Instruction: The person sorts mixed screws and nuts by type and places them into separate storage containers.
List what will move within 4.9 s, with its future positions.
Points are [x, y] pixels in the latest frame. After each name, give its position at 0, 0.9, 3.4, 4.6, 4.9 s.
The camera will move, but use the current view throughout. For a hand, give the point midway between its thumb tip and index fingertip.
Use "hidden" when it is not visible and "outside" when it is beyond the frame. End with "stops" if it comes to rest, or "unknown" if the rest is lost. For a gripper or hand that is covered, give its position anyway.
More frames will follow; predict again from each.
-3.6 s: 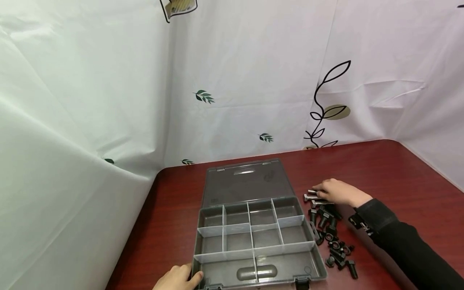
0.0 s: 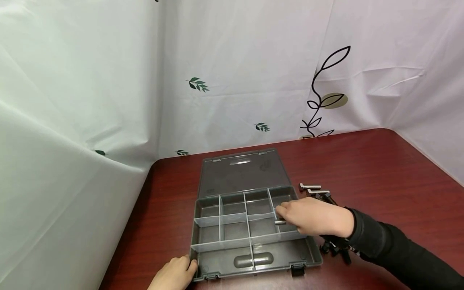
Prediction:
large silver hex bolt: [284, 222] [281, 241] [277, 247] stops
right hand: [289, 223] [282, 243] [297, 192] stops

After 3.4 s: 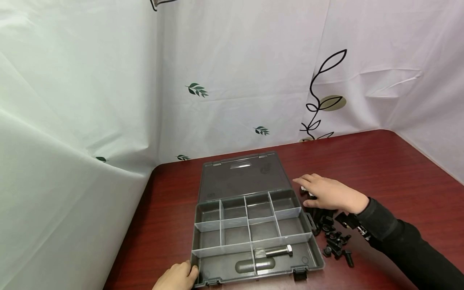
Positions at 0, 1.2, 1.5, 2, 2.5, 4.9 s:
silver hex bolt: [304, 189] [307, 189] [306, 189] [306, 188] [305, 188] [290, 211]
right hand: [297, 195] [300, 193] [300, 192] [299, 193] [298, 191] [283, 215]

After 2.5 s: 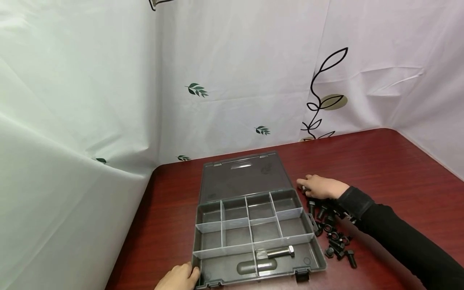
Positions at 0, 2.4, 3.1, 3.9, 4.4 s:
silver hex bolt: [307, 188] [292, 211] [284, 225] [282, 244] [284, 255]
right hand: [299, 191] [284, 216] [278, 232] [280, 247] [274, 251]

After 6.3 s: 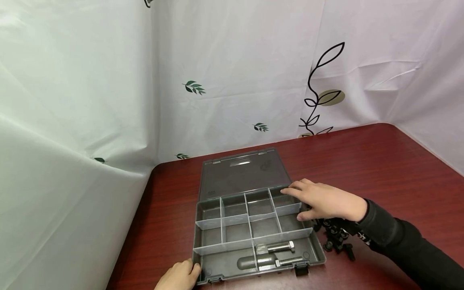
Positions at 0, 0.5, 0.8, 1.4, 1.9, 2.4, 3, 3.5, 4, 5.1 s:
silver hex bolt: [319, 190] [319, 190] [319, 190] [314, 188] [313, 188] [312, 187] [312, 187] [310, 186] [310, 183] [294, 211]
right hand: [288, 207] [297, 198] [301, 194] [306, 194] [305, 196] [308, 194] [309, 193] [308, 192] [307, 189] [294, 214]

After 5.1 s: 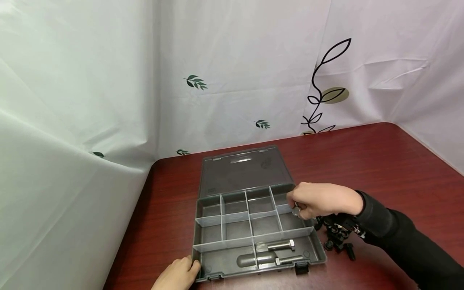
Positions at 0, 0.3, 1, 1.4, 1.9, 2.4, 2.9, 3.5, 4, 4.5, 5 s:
silver hex bolt: [297, 210] [294, 220] [288, 233] [281, 252] stops
right hand: [297, 214] [293, 224] [286, 238] [271, 230] [273, 223] [287, 206] [297, 197] [305, 197] [308, 203] [308, 204] [309, 200]

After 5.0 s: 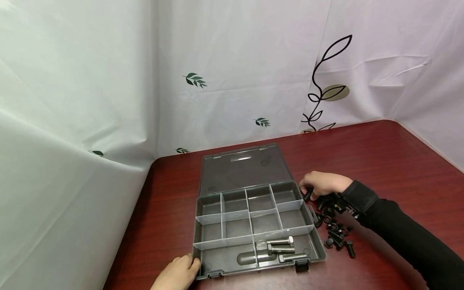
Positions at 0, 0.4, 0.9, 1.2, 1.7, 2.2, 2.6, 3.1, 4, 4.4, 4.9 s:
black hex bolt: [308, 194] [310, 190] [312, 187] [308, 186] [303, 191] [297, 202] [292, 206] [288, 211] [290, 218] stops
right hand: [309, 198] [310, 194] [311, 191] [307, 192] [302, 198] [296, 208] [290, 212] [286, 208] [292, 198] [305, 195] [318, 204]

